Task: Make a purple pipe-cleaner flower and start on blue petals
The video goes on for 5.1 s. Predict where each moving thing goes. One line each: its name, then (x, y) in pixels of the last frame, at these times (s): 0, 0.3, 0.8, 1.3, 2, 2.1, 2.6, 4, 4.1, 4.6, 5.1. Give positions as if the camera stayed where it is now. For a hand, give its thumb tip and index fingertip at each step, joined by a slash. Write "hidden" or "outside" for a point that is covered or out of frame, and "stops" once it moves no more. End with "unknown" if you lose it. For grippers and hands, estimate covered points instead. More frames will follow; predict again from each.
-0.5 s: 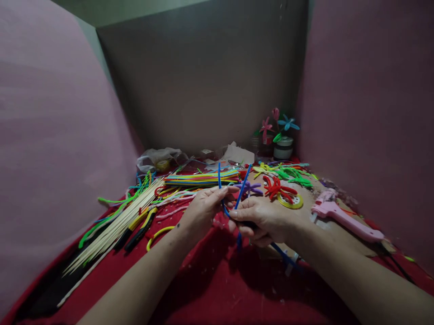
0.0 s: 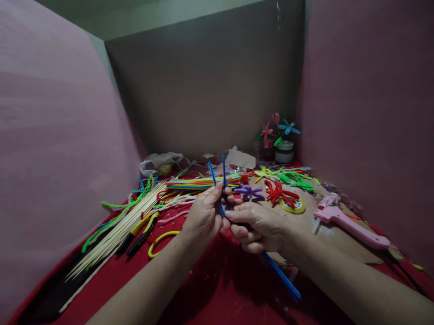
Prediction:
bunch of blue pipe cleaners: (234, 221) (229, 218) (221, 216) (232, 203) (226, 214) (227, 214) (237, 215) stops
left hand: (226, 184)/(229, 184) (215, 183)/(217, 182) (206, 178)/(205, 181) (231, 195)/(234, 196) (214, 186)/(214, 187) (217, 186)/(217, 188) (231, 199)/(234, 201) (236, 199)/(233, 209) (234, 197)/(231, 210) (233, 198)/(229, 209) (235, 199)/(234, 210)
right hand: (225, 214)/(229, 224) (225, 215)/(225, 224) (220, 216)/(217, 224) (227, 205)/(228, 210) (226, 220)/(228, 233) (226, 221)/(224, 230) (232, 209)/(227, 217) (234, 209)/(234, 214) (234, 209)/(233, 213) (233, 209)/(230, 215) (237, 207)/(234, 211)

